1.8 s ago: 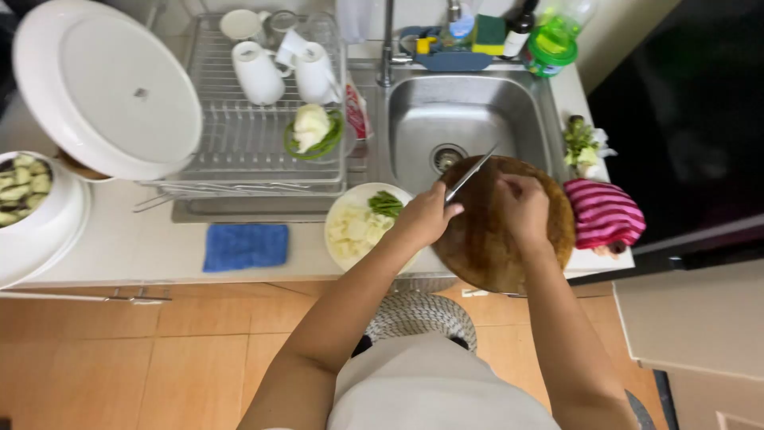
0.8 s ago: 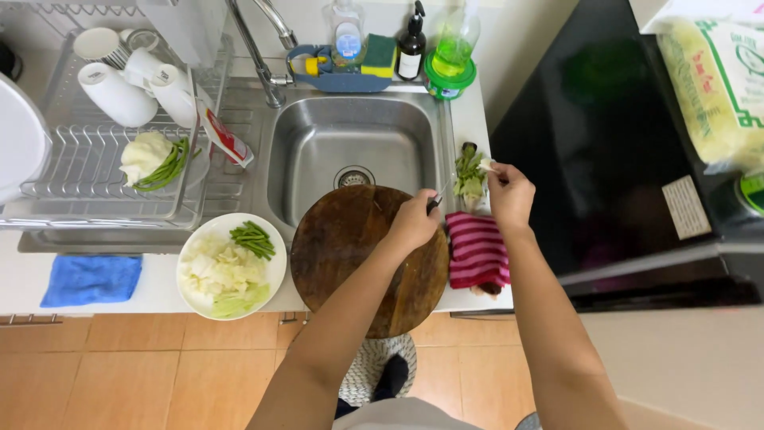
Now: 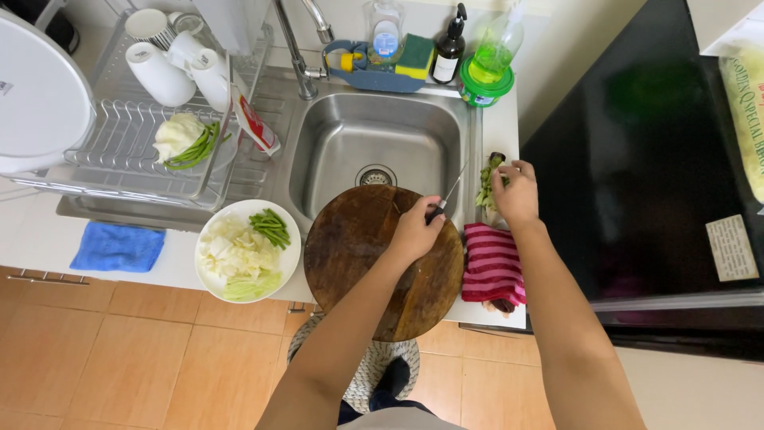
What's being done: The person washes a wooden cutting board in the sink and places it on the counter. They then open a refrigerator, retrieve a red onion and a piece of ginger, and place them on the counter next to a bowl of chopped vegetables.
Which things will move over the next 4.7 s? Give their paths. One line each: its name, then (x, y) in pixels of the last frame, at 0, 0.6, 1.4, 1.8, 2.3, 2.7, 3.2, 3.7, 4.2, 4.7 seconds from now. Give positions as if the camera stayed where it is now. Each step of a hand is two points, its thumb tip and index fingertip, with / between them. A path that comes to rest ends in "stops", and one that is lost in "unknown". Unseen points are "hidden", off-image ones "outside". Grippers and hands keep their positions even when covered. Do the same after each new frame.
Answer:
black-handled kitchen knife: (446, 198) (410, 216) (417, 255) (289, 250) (214, 226) (241, 223) (232, 210) (213, 217) stops
round wooden cutting board: (383, 263) (383, 263) (383, 263) (383, 263) (383, 263) (383, 263) (383, 263) (396, 250) (381, 253) (373, 185)
left hand: (443, 217)/(437, 199) (396, 246)/(394, 227) (404, 279)/(402, 260) (276, 279)/(273, 261) (184, 251)/(188, 237) (215, 240)/(229, 224) (230, 228)/(237, 220) (348, 313)/(355, 296) (363, 290)/(366, 278) (363, 216)/(362, 206)
right hand: (496, 171)/(501, 169) (421, 213)/(422, 216) (497, 222)/(512, 216) (393, 242)/(404, 241) (248, 280)/(258, 272) (252, 268)/(254, 255) (368, 283)/(373, 275) (438, 305)/(439, 308) (414, 287)/(420, 274) (393, 199)/(399, 195)

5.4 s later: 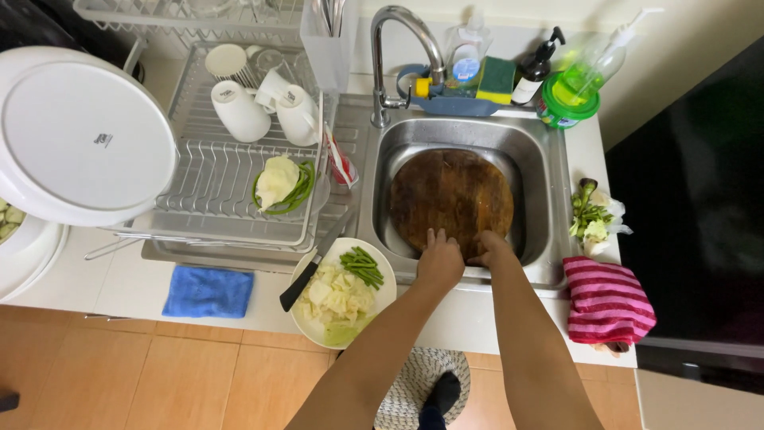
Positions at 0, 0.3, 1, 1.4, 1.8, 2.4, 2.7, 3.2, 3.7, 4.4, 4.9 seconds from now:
left hand: (455, 250)/(450, 247) (452, 239)/(448, 242) (420, 97)/(411, 73) (423, 92)/(416, 72) (457, 86)/(459, 105) (451, 81)/(464, 88) (463, 95)/(471, 109) (447, 109)/(444, 116) (472, 157)/(470, 161) (452, 140)/(461, 152) (420, 102)/(420, 99)
right hand: (476, 241)/(480, 239) (462, 232)/(469, 236) (421, 137)/(413, 139) (419, 134)/(412, 135) (431, 108)/(422, 112) (421, 119)/(415, 123) (443, 125)/(439, 125) (450, 157)/(445, 157) (437, 198)/(434, 201) (439, 182)/(440, 184) (430, 139)/(432, 133)

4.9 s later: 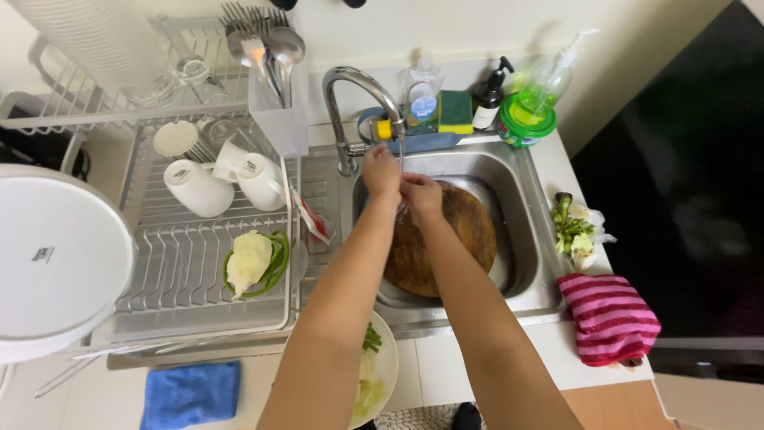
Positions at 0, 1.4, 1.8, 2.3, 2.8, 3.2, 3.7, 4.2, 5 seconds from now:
pink striped towel: (609, 318) (609, 318) (609, 318) (609, 318) (632, 317) (612, 319) (539, 322) (553, 312) (553, 312)
left hand: (384, 147)/(383, 144) (498, 258)/(499, 258) (492, 218)/(485, 221) (537, 237)/(531, 243) (622, 290)/(612, 276) (617, 335)/(618, 319) (496, 383)/(508, 359) (391, 382)/(382, 382) (361, 380)/(370, 356)
right hand: (401, 181)/(402, 174) (474, 220)/(466, 226) (491, 208)/(479, 222) (532, 241)/(537, 247) (622, 290)/(619, 278) (636, 333)/(631, 316) (552, 367)/(541, 355) (420, 382)/(416, 369) (402, 366)/(396, 353)

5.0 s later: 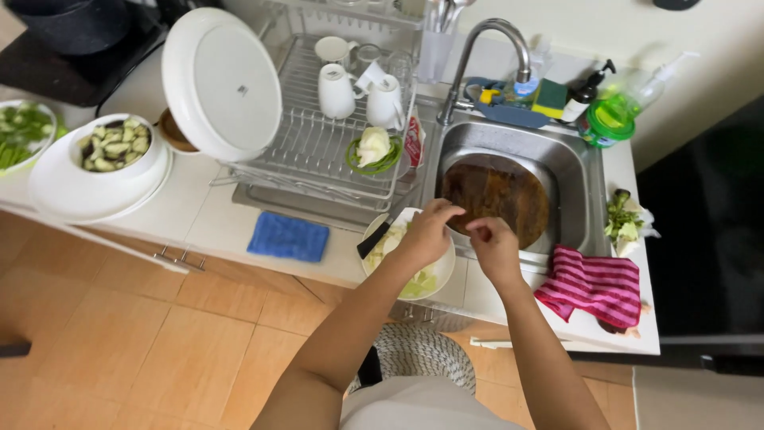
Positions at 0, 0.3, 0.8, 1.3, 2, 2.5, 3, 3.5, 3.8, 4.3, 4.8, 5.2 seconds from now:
black-handled kitchen knife: (389, 220) (389, 220) (389, 220) (389, 220) (389, 197) (388, 201) (344, 199) (231, 180) (181, 161) (154, 159) (153, 154) (171, 157)
white plate of chopped cabbage and green beans: (408, 253) (408, 253) (408, 253) (408, 253) (403, 236) (406, 239) (396, 243) (289, 233) (237, 221) (214, 215) (219, 207) (218, 193)
left hand: (444, 229)/(459, 211) (423, 240)/(430, 232) (347, 247)/(347, 235) (341, 225)/(342, 216) (360, 220)/(357, 217) (353, 225)/(360, 220) (330, 236)/(332, 239) (191, 222)/(194, 217) (141, 206)/(144, 202) (126, 197)/(134, 198) (129, 189)/(135, 194) (134, 188)/(140, 194)
right hand: (471, 238)/(468, 227) (435, 247)/(434, 232) (409, 252)/(408, 245) (405, 236)/(409, 231) (429, 261)/(432, 257) (435, 267)/(442, 260) (429, 275)/(435, 268) (307, 260)/(315, 255) (245, 250)/(257, 245) (225, 238)/(235, 233) (227, 230)/(238, 225) (223, 218)/(237, 213)

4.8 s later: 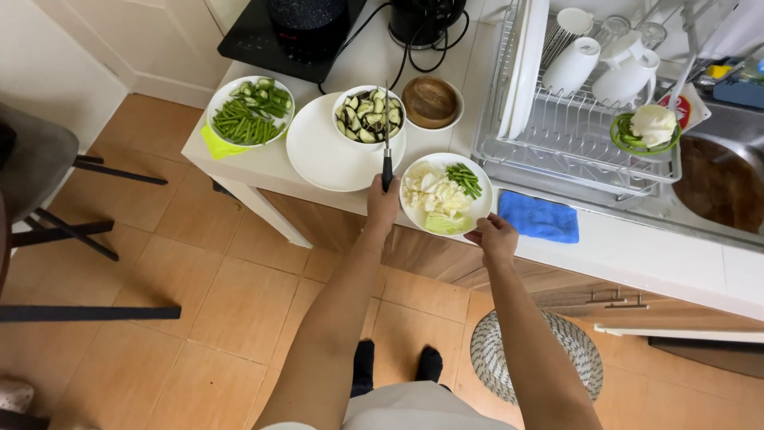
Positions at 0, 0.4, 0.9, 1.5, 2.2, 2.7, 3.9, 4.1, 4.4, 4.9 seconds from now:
black-handled kitchen knife: (387, 141) (401, 143) (445, 154) (652, 204) (651, 215) (658, 218) stops
white plate of chopped cabbage and green beans: (445, 193) (443, 180) (444, 178) (444, 178) (444, 178) (444, 178) (444, 178) (444, 178) (444, 178) hidden
left hand: (397, 177)/(393, 182) (401, 177)/(397, 182) (434, 187)/(427, 181) (628, 237)/(623, 224) (643, 246)/(650, 224) (758, 257)/outside outside outside outside outside
right hand: (480, 218)/(482, 213) (473, 206)/(476, 201) (477, 194)/(477, 187) (637, 229)/(635, 224) (675, 237)/(675, 232) (729, 250)/(728, 242) outside outside outside outside

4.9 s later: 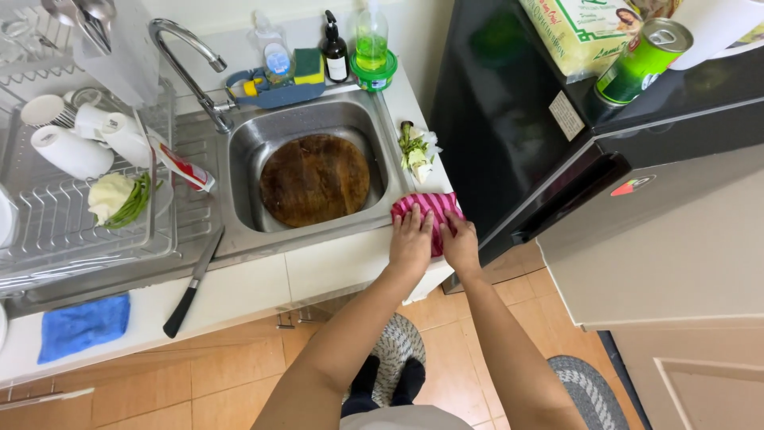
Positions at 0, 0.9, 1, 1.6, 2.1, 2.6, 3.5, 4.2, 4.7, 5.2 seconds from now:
dark refrigerator door: (621, 191) (621, 191) (621, 191) (645, 202) (638, 222) (678, 281) (717, 300) (750, 322) stops
red onion: hidden hidden hidden hidden hidden hidden (689, 394) (689, 394) (701, 386) (731, 398)
left hand: (426, 233)/(429, 209) (502, 221)/(511, 211) (520, 220)/(529, 210) (536, 212)/(547, 200) (550, 230)/(559, 225) (637, 347)/(654, 343) (621, 372)/(630, 363) (618, 356)/(625, 351) (662, 357)/(670, 352) (685, 364)/(691, 359)
right hand: (443, 225)/(449, 210) (538, 220)/(538, 207) (543, 215)/(536, 205) (532, 212)/(538, 201) (540, 258)/(556, 252) (590, 344)/(595, 332) (648, 393)/(663, 382) (667, 394)/(683, 386) (688, 378)/(693, 366) (714, 391)/(711, 372)

